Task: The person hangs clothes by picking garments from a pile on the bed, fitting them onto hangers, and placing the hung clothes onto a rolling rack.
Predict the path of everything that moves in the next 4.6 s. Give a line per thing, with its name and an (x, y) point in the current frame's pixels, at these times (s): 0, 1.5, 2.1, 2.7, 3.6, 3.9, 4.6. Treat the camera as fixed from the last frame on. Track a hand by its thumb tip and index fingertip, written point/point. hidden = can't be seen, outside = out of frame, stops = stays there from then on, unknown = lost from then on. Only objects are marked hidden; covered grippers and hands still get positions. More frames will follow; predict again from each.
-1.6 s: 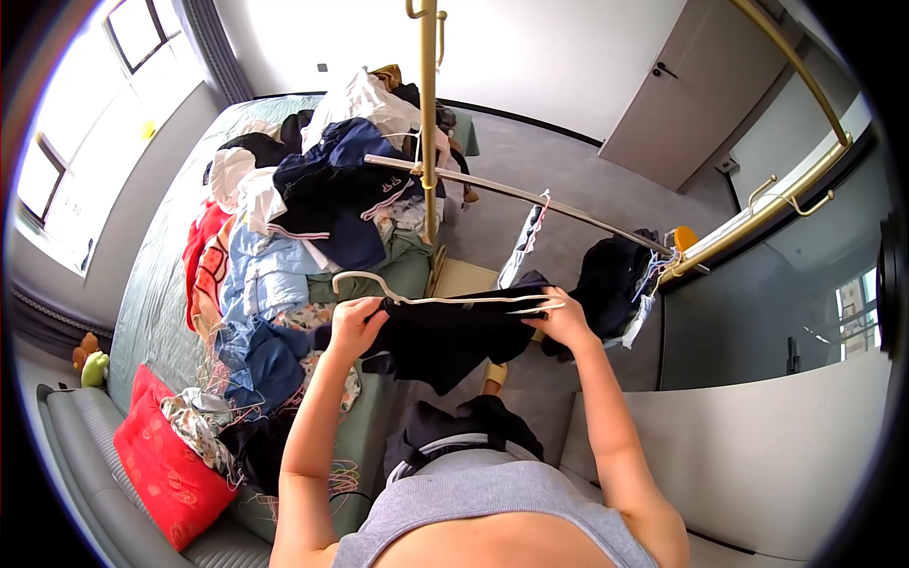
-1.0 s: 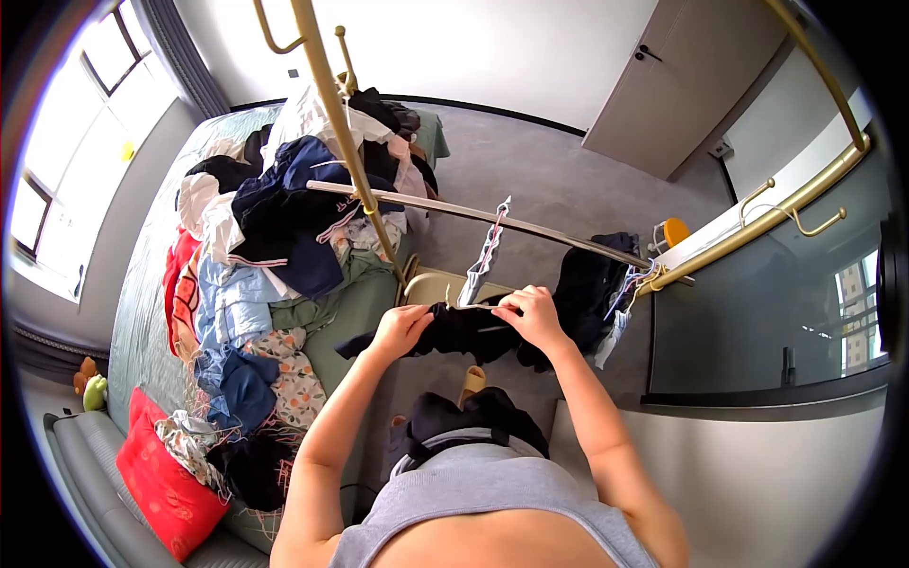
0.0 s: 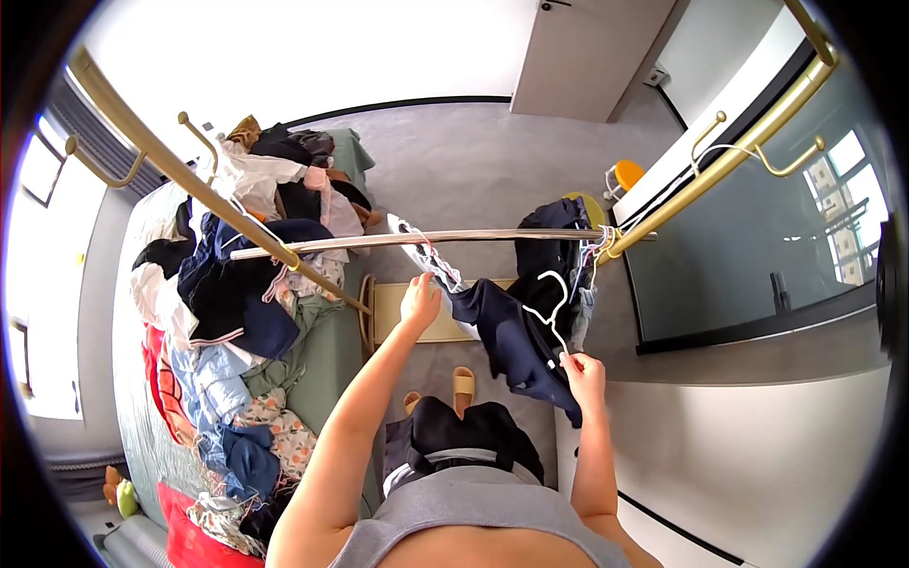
dark navy shorts on a white hanger: (517, 338) (526, 295) (526, 275) hidden hidden hidden hidden
pale blue garment on a pink hanger: (430, 264) (456, 299) (549, 270) (525, 270) stops
black number 11 shorts with striped trim: (224, 301) (224, 301) (224, 301) (224, 301) (224, 301) (212, 300) (197, 447)
left hand: (439, 291)/(431, 275) (475, 281)/(471, 266) (565, 278)/(572, 271) (325, 368)/(326, 350) (235, 414)/(233, 404) (222, 394)/(217, 388) (221, 482)/(208, 476)
right hand: (563, 354)/(567, 365) (564, 287)/(562, 288) (564, 306)/(574, 289) (361, 333)/(354, 326) (221, 294)/(214, 266) (221, 311)/(220, 308) (197, 451)/(192, 454)

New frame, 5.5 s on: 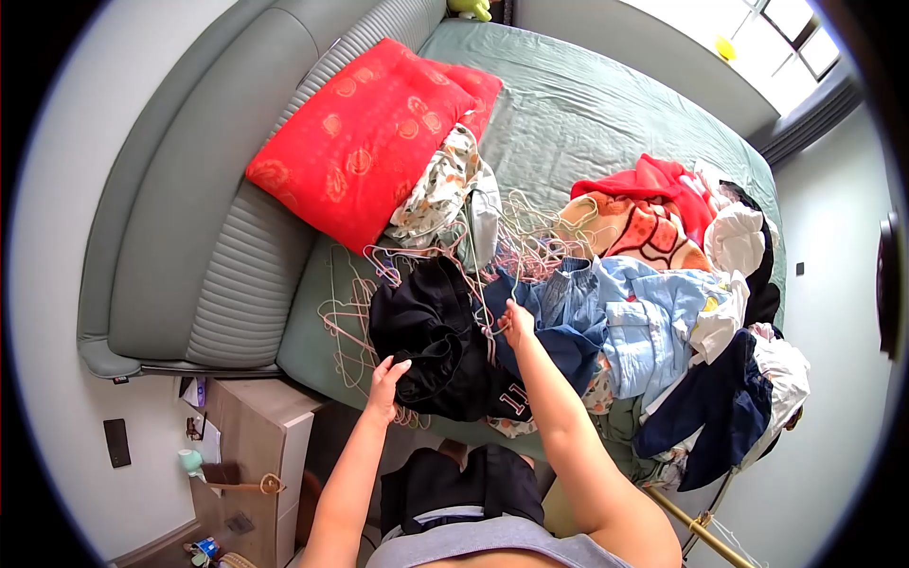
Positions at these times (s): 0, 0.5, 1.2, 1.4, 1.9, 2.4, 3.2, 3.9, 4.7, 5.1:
black number 11 shorts with striped trim: (462, 381) (487, 399) (616, 456) (657, 475) (659, 518) (631, 554) (546, 533) (537, 558) outside (552, 564)
pale green hanger: (483, 263) (548, 331) (661, 483) (679, 498) (690, 504) (683, 519) (592, 502) (596, 555) (604, 553) (603, 562)
left hand: (408, 362)/(407, 361) (464, 348)/(467, 352) (636, 428)/(628, 402) (673, 491)/(678, 466) (658, 499)/(659, 498) (646, 523)/(651, 514) (542, 517)/(550, 509) (560, 542)/(565, 536) (592, 535)/(600, 531) (607, 549)/(602, 542)
right hand: (508, 298)/(506, 304) (580, 412)/(583, 401) (673, 482)/(666, 486) (684, 479)/(673, 484) (713, 488)/(691, 497) (664, 523)/(667, 516) (612, 538)/(618, 535) (595, 559)/(604, 556) (627, 555)/(610, 567) (628, 553)/(610, 553)

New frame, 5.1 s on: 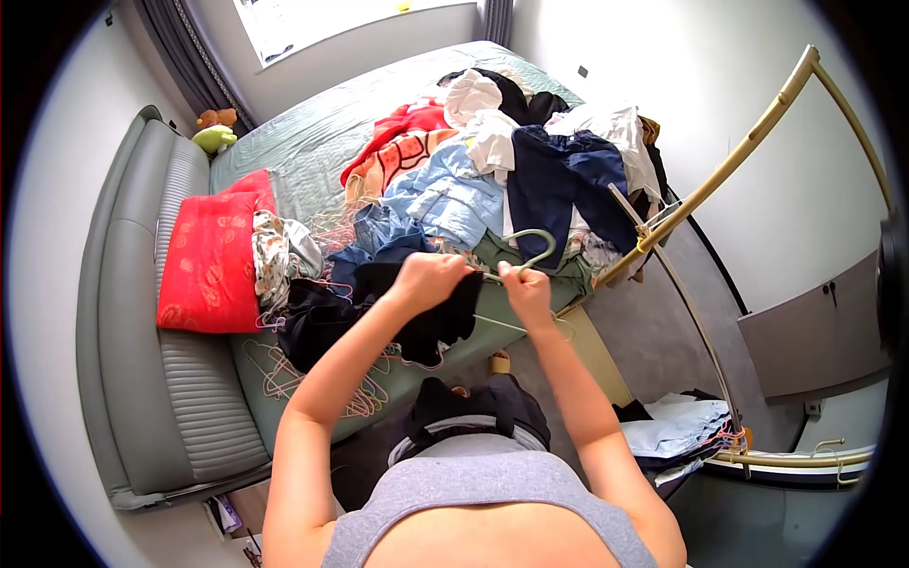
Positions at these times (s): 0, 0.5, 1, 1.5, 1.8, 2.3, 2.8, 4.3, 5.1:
black number 11 shorts with striped trim: (426, 312) (415, 310) (429, 322) (464, 340) (521, 339) (615, 366) (681, 398) (674, 394) (674, 394)
pale green hanger: (500, 291) (466, 263) (427, 284) (479, 312) (549, 312) (677, 367) (714, 398) hidden hidden
navy blue trousers: (562, 179) (562, 179) (562, 179) (562, 179) (562, 179) (562, 179) (562, 179) (562, 179) (525, 204)
left hand: (468, 273)/(454, 272) (430, 265)/(423, 253) (389, 290)/(385, 280) (461, 312)/(450, 306) (498, 297)/(489, 287) (588, 295)/(582, 290) (695, 397)/(703, 386) (510, 210)/(503, 208) (461, 212)/(459, 214)
right hand: (502, 264)/(510, 288) (466, 313)/(480, 286) (507, 318)/(510, 305) (508, 340)/(509, 320) (577, 341)/(582, 343) (682, 397)/(676, 401) (701, 412)/(700, 408) (550, 268)/(548, 263) (523, 231)/(520, 234)

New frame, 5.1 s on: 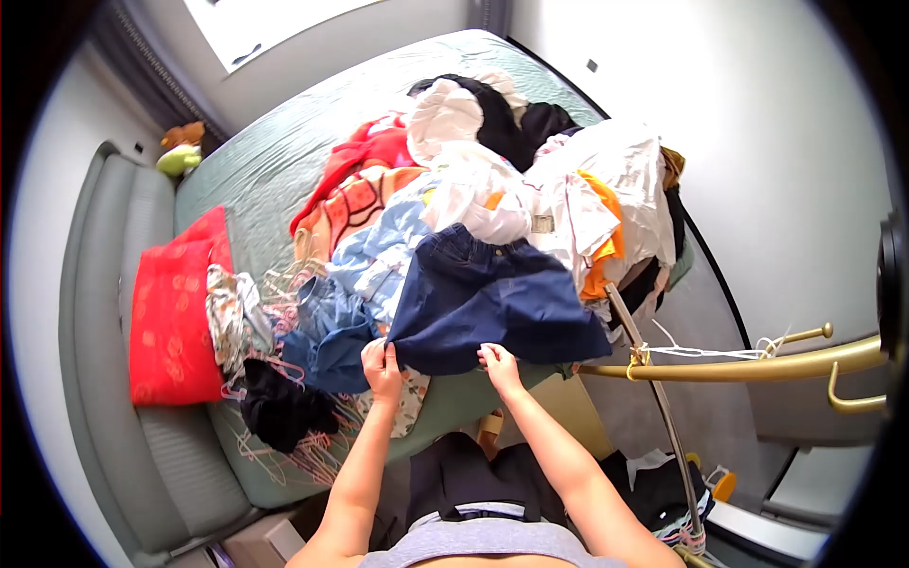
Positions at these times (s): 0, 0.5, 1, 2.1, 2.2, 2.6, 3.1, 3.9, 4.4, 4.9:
navy blue trousers: (490, 301) (452, 397) (378, 462) (287, 441) (277, 443) (278, 434) (309, 439) (334, 458) (342, 465) (356, 486)
pink plastic hanger: hidden hidden hidden (278, 358) (275, 360) (248, 368) (319, 354) (347, 441) (391, 463) (431, 487)
thin light blue wire hanger: hidden hidden hidden hidden hidden (238, 386) (280, 394) (310, 394) stops
left hand: (393, 344)/(392, 343) (385, 394)/(399, 386) (328, 475)/(333, 467) (255, 456)/(255, 447) (247, 454)/(248, 446) (252, 445)/(250, 435) (275, 419)/(271, 410) (313, 438)/(320, 433) (302, 441)/(292, 436) (404, 481)/(386, 466)
right hand: (482, 347)/(480, 345) (433, 446)/(416, 421) (376, 448)/(359, 443) (303, 375)/(307, 360) (297, 376)/(304, 365) (272, 368)/(278, 380) (359, 388)/(353, 378) (387, 465)/(386, 446) (429, 469)/(423, 461) (417, 487)/(413, 480)

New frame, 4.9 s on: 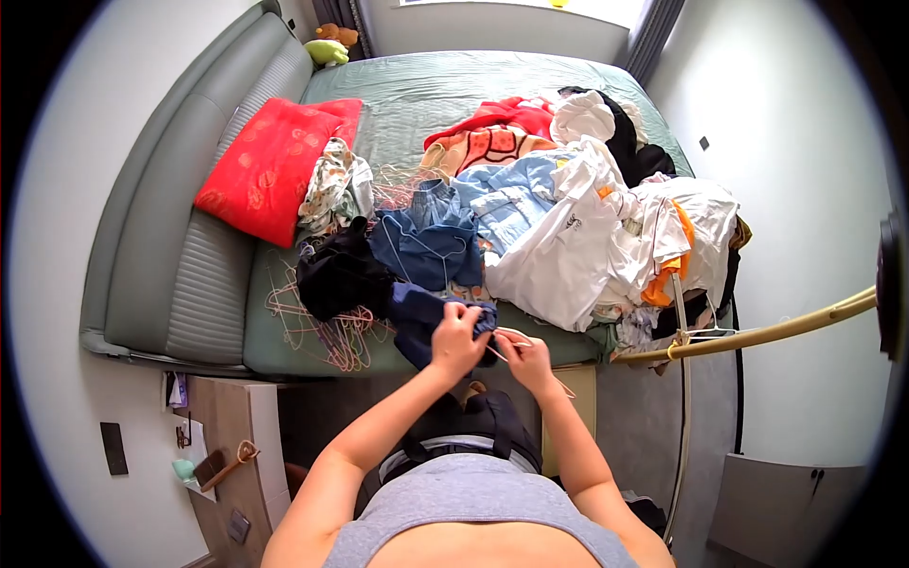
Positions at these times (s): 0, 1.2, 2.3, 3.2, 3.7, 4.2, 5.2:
navy blue trousers: (433, 324) (437, 326) (605, 472) (623, 528) (618, 515) stops
pink plastic hanger: (511, 344) (472, 314) (655, 544) (638, 548) hidden hidden hidden
thin light blue wire hanger: (415, 251) (415, 251) (415, 251) (415, 251) (415, 251) (415, 251) (373, 241)
left hand: (488, 331)/(478, 310) (407, 266)/(387, 266) (595, 407)/(590, 399) (617, 551)/(622, 550) (562, 438)/(568, 432) (352, 276)/(341, 264) (303, 246)/(304, 254)
right hand: (500, 338)/(497, 332) (509, 380)/(522, 373) (644, 556)/(642, 552) (634, 544)/(636, 540) (602, 441)/(615, 434) (444, 331)/(443, 323) (397, 237)/(398, 235)

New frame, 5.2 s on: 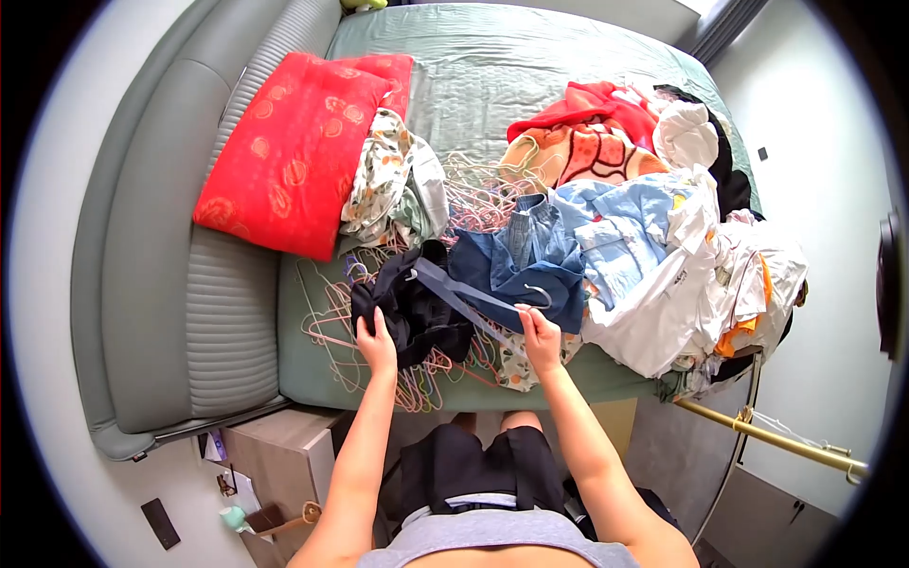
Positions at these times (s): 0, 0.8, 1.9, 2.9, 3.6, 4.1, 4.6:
thin light blue wire hanger: (476, 301) (672, 443) (707, 426) (692, 466) (664, 541) (678, 542) (662, 550)
plain black shorts: (415, 305) (519, 333) (617, 377) (628, 420) (619, 469) (632, 502) (630, 510)
left hand: (375, 309)/(374, 311) (652, 423)/(619, 413) (673, 407)/(682, 403) (682, 436)/(688, 425) (663, 458)/(671, 453) (664, 545)/(666, 543) (666, 557)/(667, 556)
right hand: (521, 314)/(520, 308) (700, 422)/(699, 421) (658, 533)/(677, 521) (688, 492)/(693, 486) (652, 550)/(652, 548) (661, 546)/(666, 543) (655, 545)/(656, 546)

